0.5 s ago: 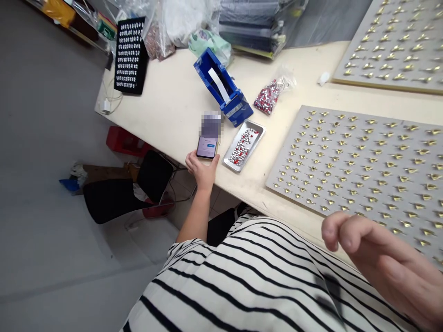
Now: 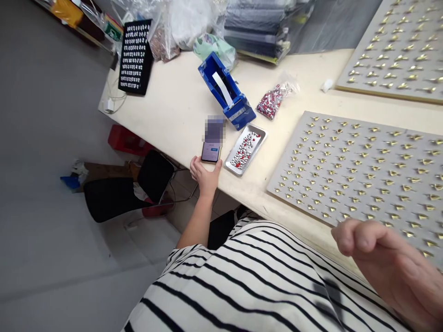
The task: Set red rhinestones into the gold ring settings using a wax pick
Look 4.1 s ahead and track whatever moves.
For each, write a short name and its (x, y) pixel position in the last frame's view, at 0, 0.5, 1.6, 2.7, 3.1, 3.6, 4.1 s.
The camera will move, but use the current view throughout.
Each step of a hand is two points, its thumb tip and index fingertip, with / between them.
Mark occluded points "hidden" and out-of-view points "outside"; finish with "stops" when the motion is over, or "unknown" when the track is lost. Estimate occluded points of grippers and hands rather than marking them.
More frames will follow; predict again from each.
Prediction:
right hand: (403, 265)/(363, 253) (351, 254)/(325, 240) (314, 281)/(287, 237) (308, 252)/(292, 224) stops

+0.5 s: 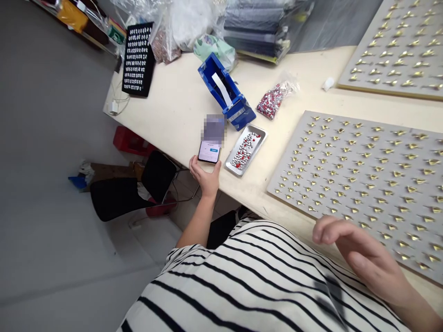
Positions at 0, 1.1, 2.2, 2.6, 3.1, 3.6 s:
right hand: (351, 257)/(325, 242) (313, 284)/(287, 238) (308, 254)/(292, 225) stops

